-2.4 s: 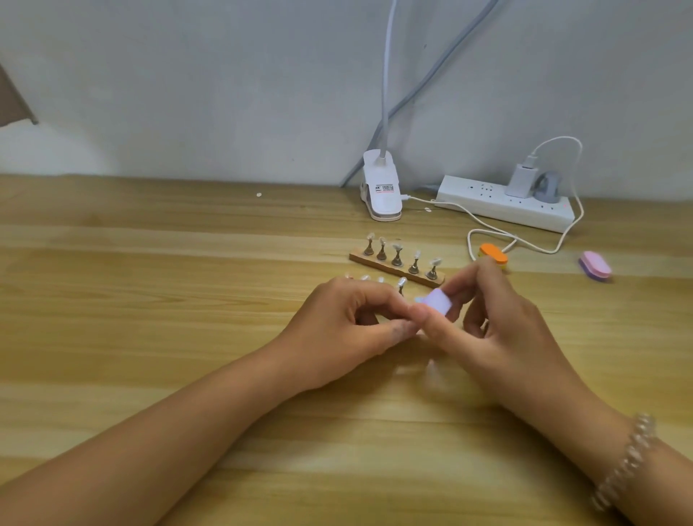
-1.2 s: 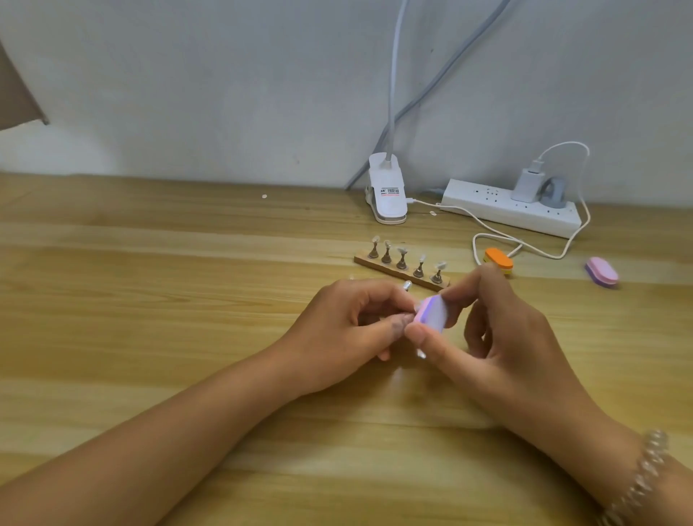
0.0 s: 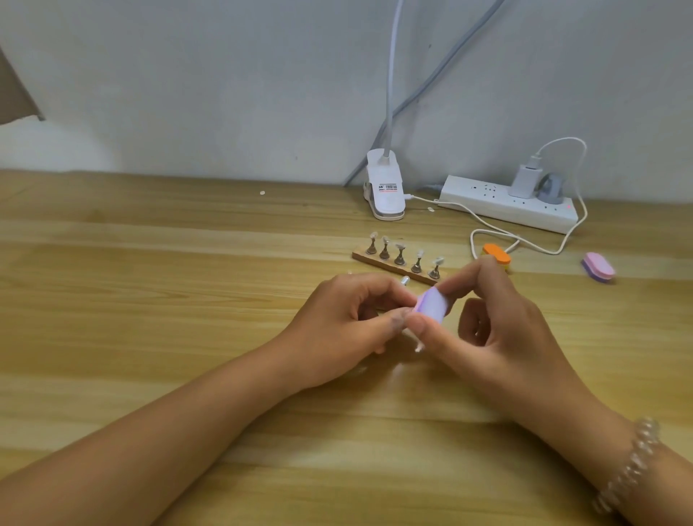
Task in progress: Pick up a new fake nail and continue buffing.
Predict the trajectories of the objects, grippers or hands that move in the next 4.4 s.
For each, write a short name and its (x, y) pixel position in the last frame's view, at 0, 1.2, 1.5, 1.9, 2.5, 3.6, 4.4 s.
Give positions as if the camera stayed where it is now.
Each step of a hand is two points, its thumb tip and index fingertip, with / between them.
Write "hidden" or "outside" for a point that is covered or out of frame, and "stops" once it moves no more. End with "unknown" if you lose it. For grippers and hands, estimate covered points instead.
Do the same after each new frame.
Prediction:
left hand: (412, 314)/(420, 316) (404, 304)/(416, 314) (404, 303)/(415, 312) (400, 302)/(414, 313) (410, 319)/(422, 321) (406, 305)/(421, 315) (399, 301)/(409, 316)
right hand: (407, 320)/(444, 301) (411, 313)/(454, 294) (404, 323)/(451, 296) (400, 335)/(441, 305) (395, 330)/(440, 309) (404, 327)/(437, 302) (407, 314)/(453, 292)

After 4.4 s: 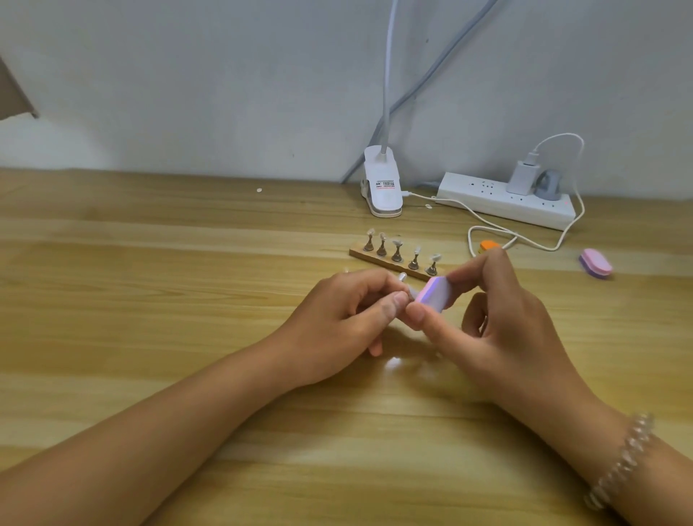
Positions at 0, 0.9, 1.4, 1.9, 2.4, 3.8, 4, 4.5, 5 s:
pink and purple nail buffer: (433, 294) (412, 319) (439, 289) (421, 307) (430, 301) (437, 292) (420, 311) (421, 305) (429, 296)
left hand: (396, 298)/(406, 312) (398, 296)/(410, 307) (402, 303)/(412, 313) (412, 317)/(418, 321) (422, 325)/(413, 319) (407, 310)/(416, 311) (405, 309)/(416, 312) (406, 303)/(415, 307) (404, 312)/(413, 314)
right hand: (403, 310)/(450, 288) (388, 342)/(429, 308) (415, 302)/(456, 286) (404, 324)/(431, 301) (399, 314)/(439, 292) (416, 300)/(447, 287) (397, 328)/(428, 300) (401, 319)/(435, 293) (404, 308)/(439, 291)

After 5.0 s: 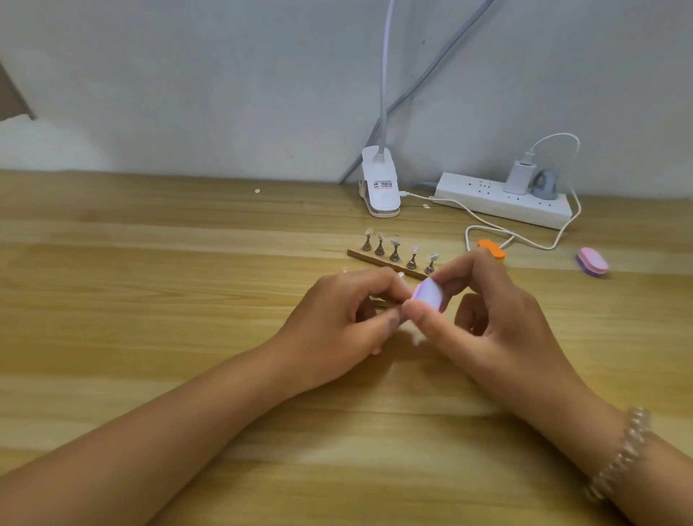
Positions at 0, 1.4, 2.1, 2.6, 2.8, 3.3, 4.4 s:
pink and purple nail buffer: (427, 295) (422, 299) (478, 294) (482, 299) (483, 298) (474, 305) (464, 311)
wide fake nail on metal holder: hidden (411, 289) (425, 298) (434, 285) (438, 284) (435, 293) (417, 275)
narrow fake nail on metal holder: (401, 274) (401, 274) (401, 274) (401, 274) (401, 274) (401, 274) (417, 293)
left hand: (402, 312)/(411, 313) (401, 299)/(412, 303) (414, 303)/(419, 304) (403, 293)/(398, 256) (386, 305)/(379, 261) (387, 312)/(393, 275) (417, 309)/(408, 289)
right hand: (401, 307)/(437, 290) (398, 314)/(440, 291) (454, 298)/(455, 275) (423, 295)/(438, 283) (431, 294)/(442, 282) (427, 303)/(434, 285) (411, 309)/(419, 295)

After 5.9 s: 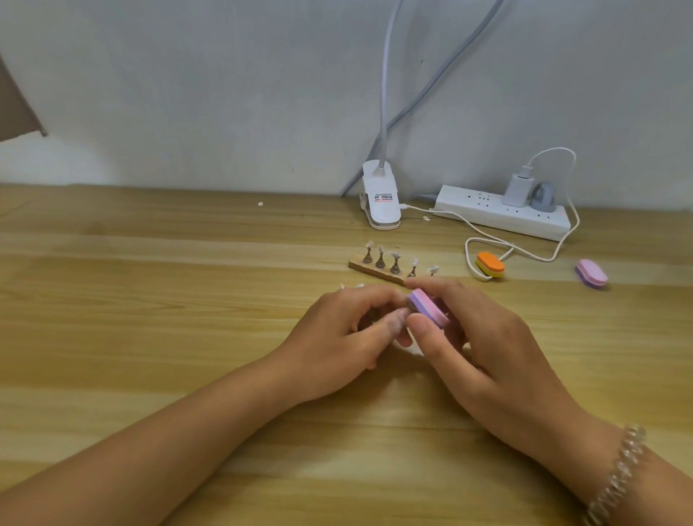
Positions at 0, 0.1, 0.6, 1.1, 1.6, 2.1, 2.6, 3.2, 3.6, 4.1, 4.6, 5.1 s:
pink and purple nail buffer: (428, 308) (419, 305) (427, 301) (417, 308) (421, 310) (423, 306) (428, 300) (427, 300) (426, 306) (427, 303) (414, 318) (448, 284)
left hand: (406, 312)/(428, 319) (402, 307)/(425, 316) (412, 318)/(436, 326) (403, 310)/(415, 316) (408, 313)/(435, 324) (406, 313)/(434, 324) (411, 316)/(437, 332) (402, 314)/(424, 326) (405, 318)/(432, 327) (397, 316)/(420, 327) stops
right hand: (414, 317)/(401, 286) (421, 320)/(400, 281) (419, 318)/(415, 292) (408, 330)/(417, 289) (409, 327)/(417, 300) (407, 321)/(418, 302) (412, 308)/(420, 301) (407, 313)/(423, 298) (402, 322)/(428, 298) (406, 321)/(432, 297) (397, 339)/(420, 306) (438, 293)/(451, 275)

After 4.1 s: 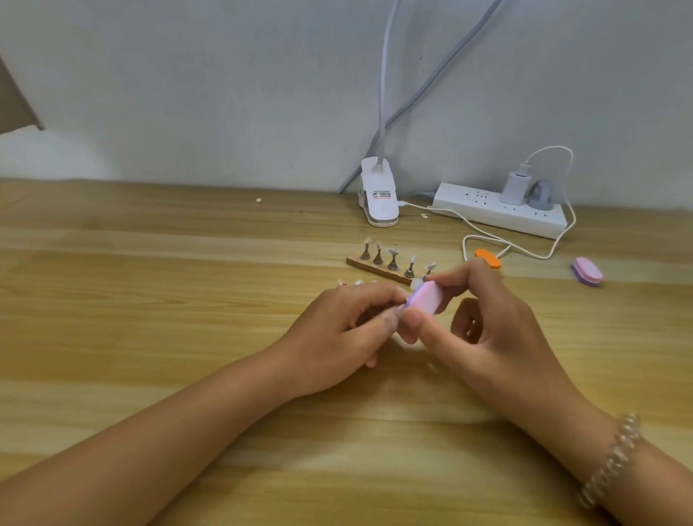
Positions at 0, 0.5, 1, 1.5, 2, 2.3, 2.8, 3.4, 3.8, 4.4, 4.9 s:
pink and purple nail buffer: (424, 298) (411, 314) (445, 280) (416, 301) (416, 312) (420, 310) (431, 295) (430, 293) (451, 274) (431, 294) (399, 334)
left hand: (395, 311)/(417, 323) (393, 312)/(419, 319) (404, 305)/(417, 321) (396, 310)/(421, 320) (396, 316)/(421, 311) (402, 320)/(425, 314) (409, 316)/(428, 309) (406, 313)/(426, 308) (409, 313)/(422, 312) (399, 312)/(416, 305) (394, 300)/(408, 300)
right hand: (403, 316)/(429, 292) (394, 333)/(417, 301) (435, 289)/(448, 271) (397, 319)/(423, 296) (396, 329)/(428, 304) (402, 328)/(426, 304) (412, 301)/(434, 294) (413, 301)/(435, 288) (439, 277)/(452, 265) (401, 313)/(440, 289) (388, 356)/(413, 322)

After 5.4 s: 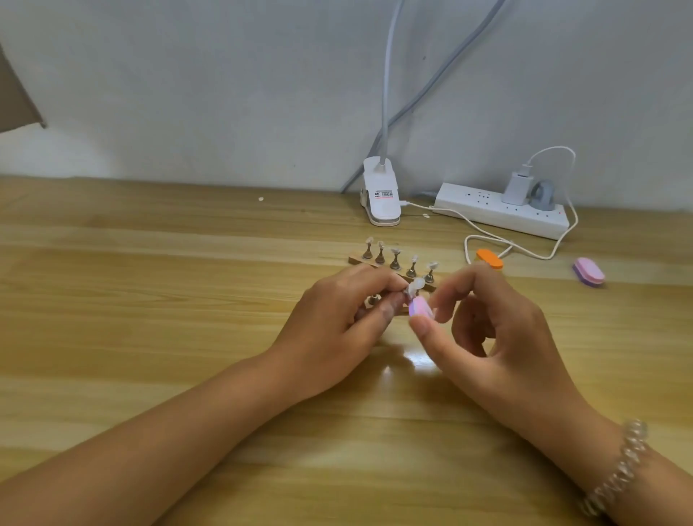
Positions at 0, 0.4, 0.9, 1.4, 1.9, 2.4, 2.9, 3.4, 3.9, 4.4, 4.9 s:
pink and purple nail buffer: (420, 309) (410, 318) (427, 307) (439, 295) (420, 317) (436, 296) (421, 314) (438, 292) (420, 309) (438, 291) (414, 316)
left hand: (399, 299)/(409, 299) (400, 295)/(417, 298) (405, 311)/(422, 307) (406, 310)/(424, 312) (409, 315)/(420, 323) (402, 314)/(424, 316) (411, 312)/(425, 316) (404, 312)/(425, 314) stops
right hand: (406, 325)/(433, 312) (390, 346)/(430, 303) (406, 317)/(424, 298) (423, 297)/(433, 290) (401, 330)/(420, 308) (417, 297)/(434, 292) (401, 327)/(422, 308) (417, 296)/(449, 283) (401, 326)/(433, 298) (421, 301)/(450, 289) (397, 337)/(428, 305)

